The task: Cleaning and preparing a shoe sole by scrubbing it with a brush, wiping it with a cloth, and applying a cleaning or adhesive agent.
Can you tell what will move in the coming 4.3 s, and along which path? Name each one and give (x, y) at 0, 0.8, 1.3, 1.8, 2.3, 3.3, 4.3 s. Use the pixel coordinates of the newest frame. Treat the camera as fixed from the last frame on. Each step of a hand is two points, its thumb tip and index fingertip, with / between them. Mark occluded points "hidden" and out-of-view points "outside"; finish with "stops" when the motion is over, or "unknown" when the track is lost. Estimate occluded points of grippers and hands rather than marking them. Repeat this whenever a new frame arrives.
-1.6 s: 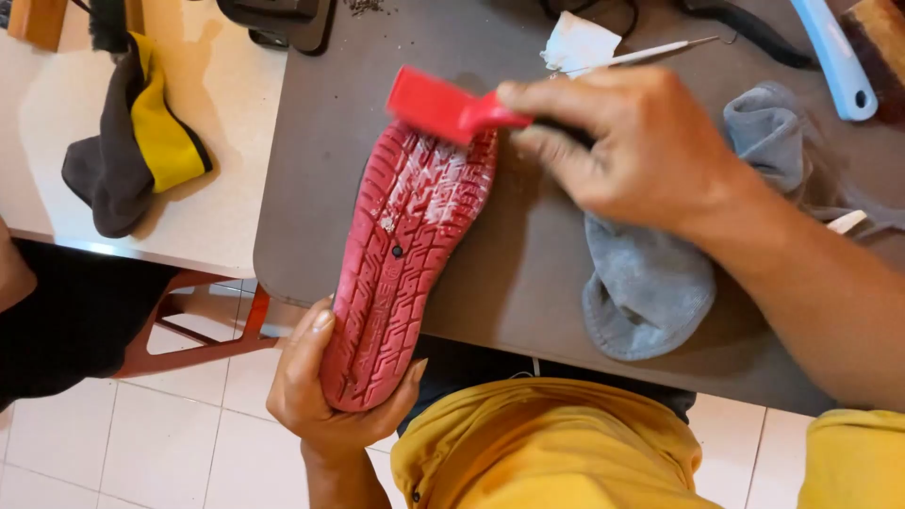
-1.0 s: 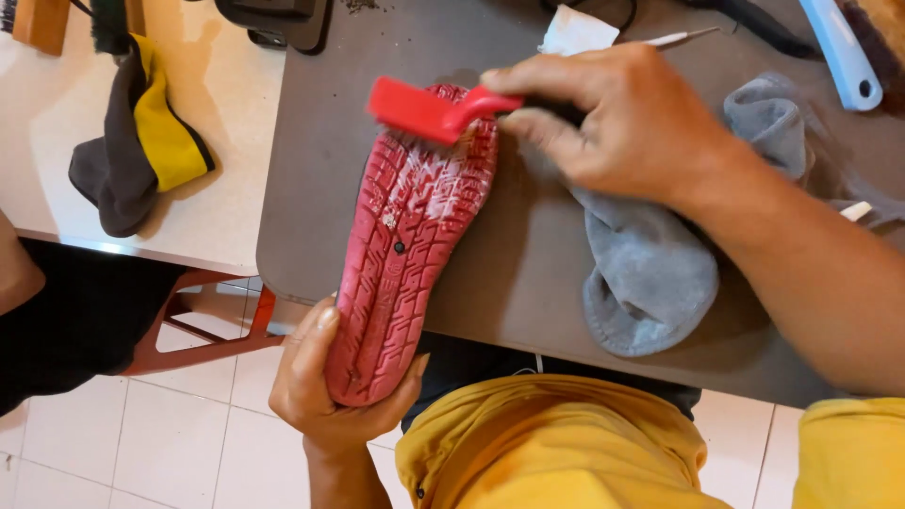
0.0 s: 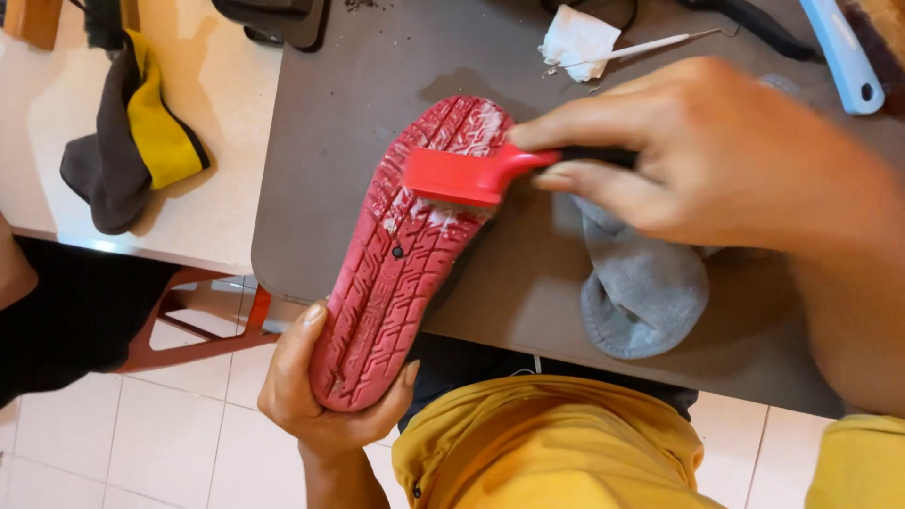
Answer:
shoe with red treaded sole: (400, 254) (391, 249) (378, 262) (382, 266) (386, 286) (375, 304) (347, 300)
red scrub brush with black grip: (502, 168) (430, 186) (474, 170) (504, 135) (508, 139) (491, 148) (535, 151)
left hand: (413, 363)/(314, 316) (393, 353)/(294, 312) (379, 371)/(278, 330) (382, 366)/(282, 328) (360, 391)/(262, 334) (349, 411)/(255, 358) (305, 409)/(221, 348)
right hand: (553, 183)/(512, 144) (473, 206)/(446, 164) (521, 188)/(485, 149) (547, 148)/(516, 107) (543, 149)/(516, 113) (537, 155)/(506, 126) (586, 150)/(551, 114)

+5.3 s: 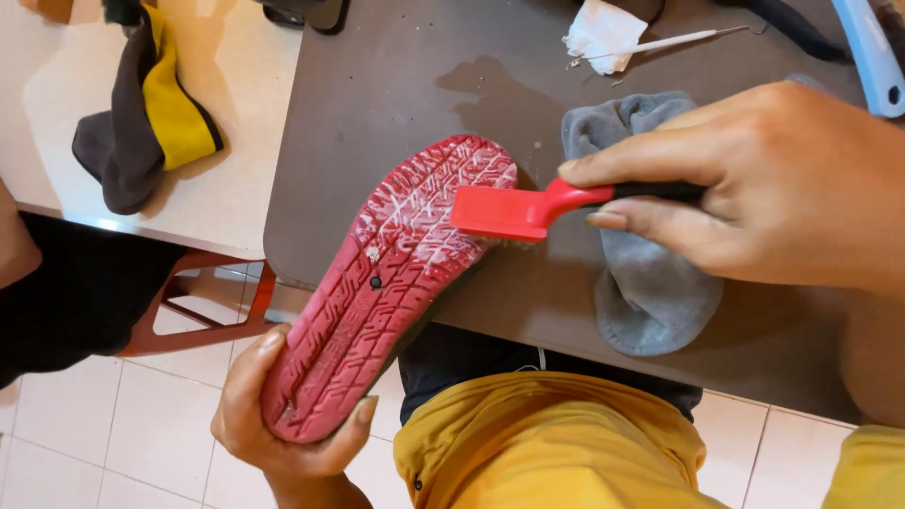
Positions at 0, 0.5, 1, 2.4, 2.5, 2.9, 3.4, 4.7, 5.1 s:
shoe with red treaded sole: (385, 286) (389, 284) (391, 282) (383, 258) (378, 253) (386, 254) (392, 250) (432, 254) (406, 252)
red scrub brush with black grip: (557, 202) (525, 225) (513, 207) (450, 166) (510, 172) (465, 167) (439, 137) (492, 135) (494, 168)
left hand: (365, 396)/(265, 343) (374, 396)/(271, 344) (387, 394)/(286, 348) (362, 366)/(313, 265) (348, 362)/(308, 266) (366, 364)/(320, 272) (400, 371)/(336, 275) (424, 375)/(374, 287) (391, 370)/(347, 282)
right hand: (612, 220)/(567, 177) (582, 245)/(532, 206) (555, 221)/(516, 184) (502, 193)/(457, 152) (560, 194)/(510, 154) (509, 191)/(457, 151) (477, 160)/(448, 106) (553, 158)/(503, 119) (550, 193)/(497, 153)

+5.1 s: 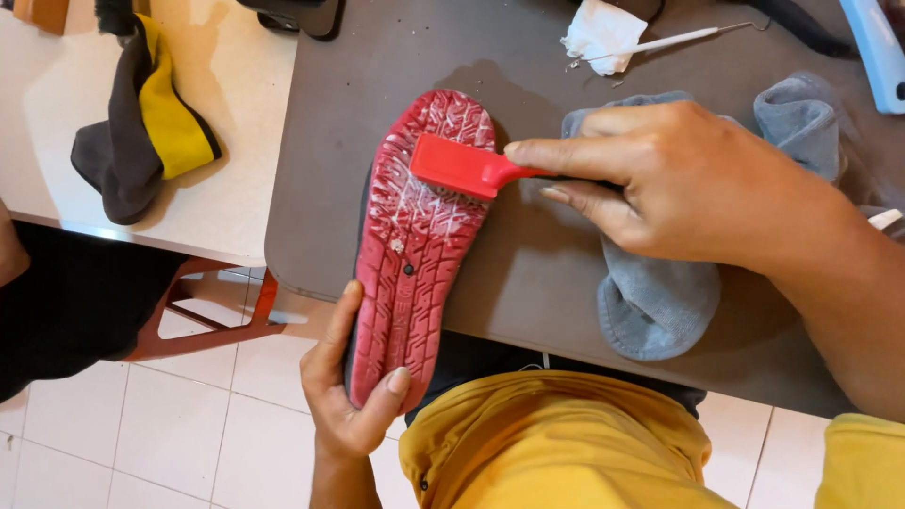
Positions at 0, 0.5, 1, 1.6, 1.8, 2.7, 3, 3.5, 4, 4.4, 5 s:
shoe with red treaded sole: (414, 254) (417, 250) (415, 250) (423, 250) (414, 258) (408, 249) (414, 248) (400, 241) (394, 238) (388, 240) (359, 256)
red scrub brush with black grip: (503, 168) (511, 174) (501, 163) (511, 145) (417, 107) (425, 168) (497, 187) (511, 195) (518, 178) (512, 187) (518, 175)
left hand: (402, 374)/(355, 286) (408, 369)/(364, 280) (409, 367)/(361, 284) (420, 375)/(372, 286) (419, 375)/(366, 286) (417, 369)/(358, 282) (411, 367)/(359, 277) (389, 354)/(339, 268) (382, 354)/(330, 267) (374, 355)/(324, 266) (344, 374)/(295, 286)
right hand: (560, 194)/(506, 154) (574, 203)/(517, 160) (553, 189)/(504, 146) (555, 168)/(514, 127) (450, 129)/(429, 83) (474, 190)/(439, 152) (559, 212)/(496, 182) (580, 211)/(518, 188) (580, 192)/(516, 171) (578, 204)/(515, 185) (579, 188)/(519, 166)

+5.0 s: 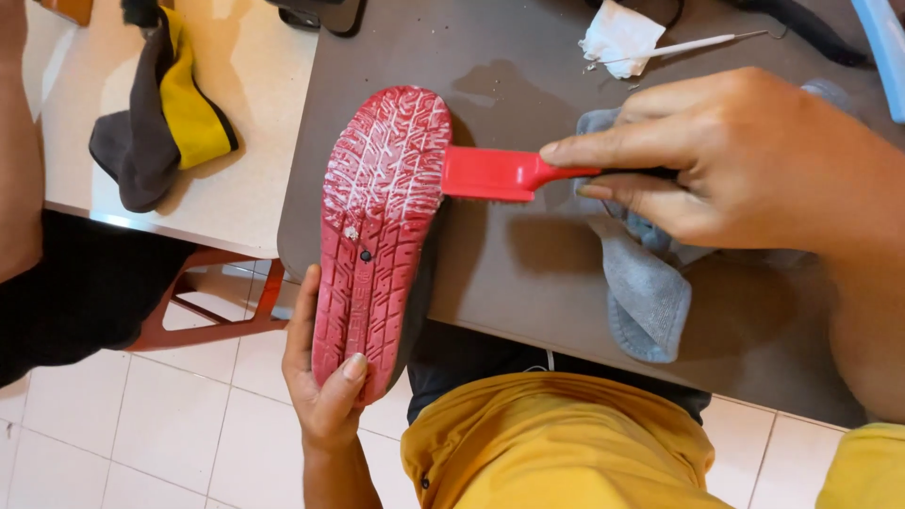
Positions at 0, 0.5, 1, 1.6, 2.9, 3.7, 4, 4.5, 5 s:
shoe with red treaded sole: (378, 246) (387, 246) (387, 245) (377, 252) (398, 247) (390, 245) stops
red scrub brush with black grip: (540, 171) (504, 164) (456, 145) (525, 130) (434, 125) (443, 179) (471, 107) (462, 198) (503, 117)
left hand: (356, 361)/(313, 273) (366, 366)/(323, 269) (367, 361)/(320, 266) (345, 367)/(311, 271) (387, 360)/(340, 265) (372, 356)/(328, 264) (374, 357)/(329, 264) (363, 359)/(317, 262) (360, 359)/(318, 263)
right hand: (601, 187)/(542, 163) (559, 184)/(510, 148) (501, 174)/(465, 134) (578, 149)/(539, 109) (473, 150)/(427, 110) (489, 201)/(442, 163) (508, 127)/(476, 88) (513, 219)/(461, 187) (544, 132)/(511, 95)

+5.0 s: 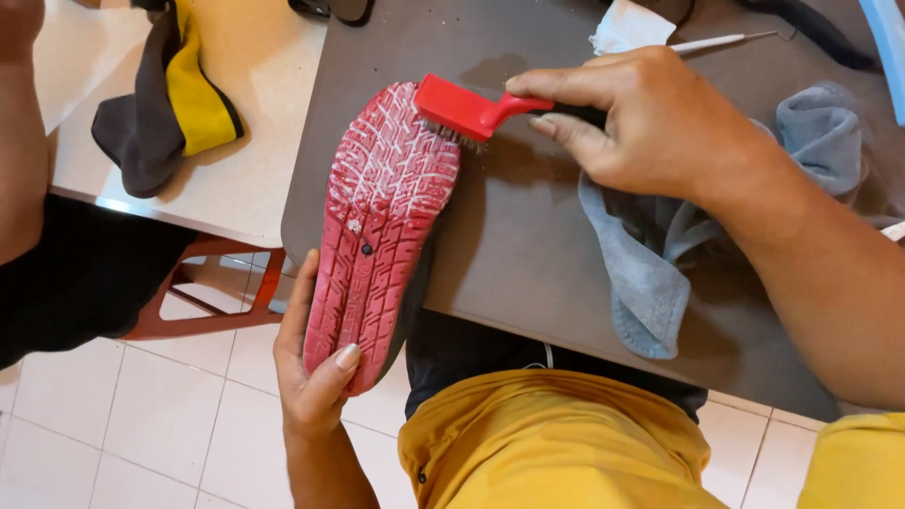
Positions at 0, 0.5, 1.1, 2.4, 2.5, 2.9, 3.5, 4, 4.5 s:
shoe with red treaded sole: (382, 240) (377, 239) (382, 238) (396, 237) (400, 236) (388, 233) (384, 240) stops
red scrub brush with black grip: (501, 112) (495, 185) (517, 167) (439, 191) (458, 199) (467, 174) (521, 153) (520, 136) (520, 123)
left hand: (352, 352)/(314, 255) (344, 351)/(312, 254) (348, 349)/(319, 253) (380, 349)/(332, 258) (382, 353)/(336, 257) (365, 344)/(320, 253) (352, 352)/(315, 259) (335, 353)/(312, 255) (340, 354)/(316, 257)
right hand: (542, 127)/(509, 89) (556, 203)/(493, 181) (587, 181)/(515, 162) (505, 217)/(442, 185) (522, 225)/(458, 198) (518, 200)/(463, 169) (576, 167)/(524, 139) (571, 151)/(528, 119) (580, 142)/(530, 105)

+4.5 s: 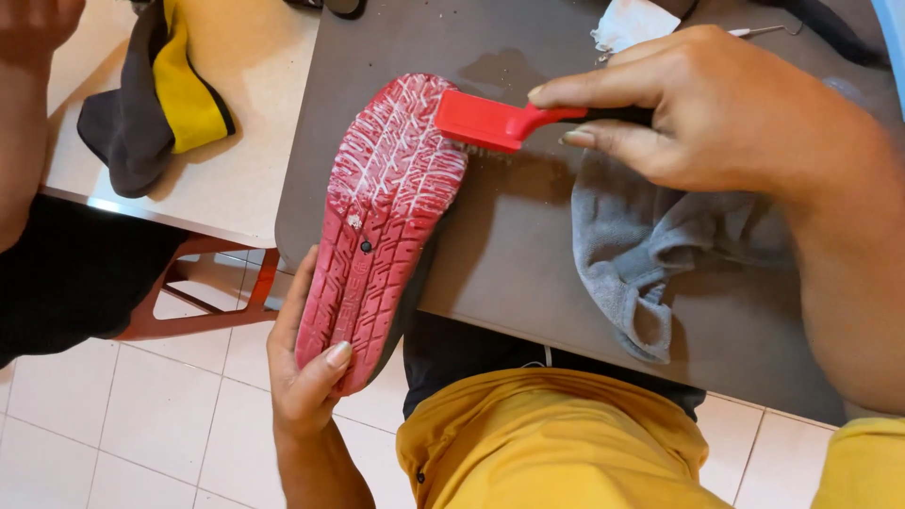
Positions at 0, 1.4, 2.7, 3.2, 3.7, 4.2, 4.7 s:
red scrub brush with black grip: (527, 120) (527, 113) (613, 16) stops
gray microfiber cloth: (679, 226) (679, 226) (691, 206) (781, 241) (768, 236) (744, 235) (467, 163)
left hand: (343, 350)/(318, 252) (358, 345)/(323, 250) (358, 335)/(329, 237) (354, 340)/(326, 241) (362, 345)/(318, 244) (361, 338)/(316, 235) (364, 349)/(326, 236)
right hand: (587, 141)/(539, 103) (572, 133)/(533, 94) (657, 189)/(666, 110) (832, 210)/(834, 173) outside (763, 247)/(791, 169) (456, 243)/(405, 180)

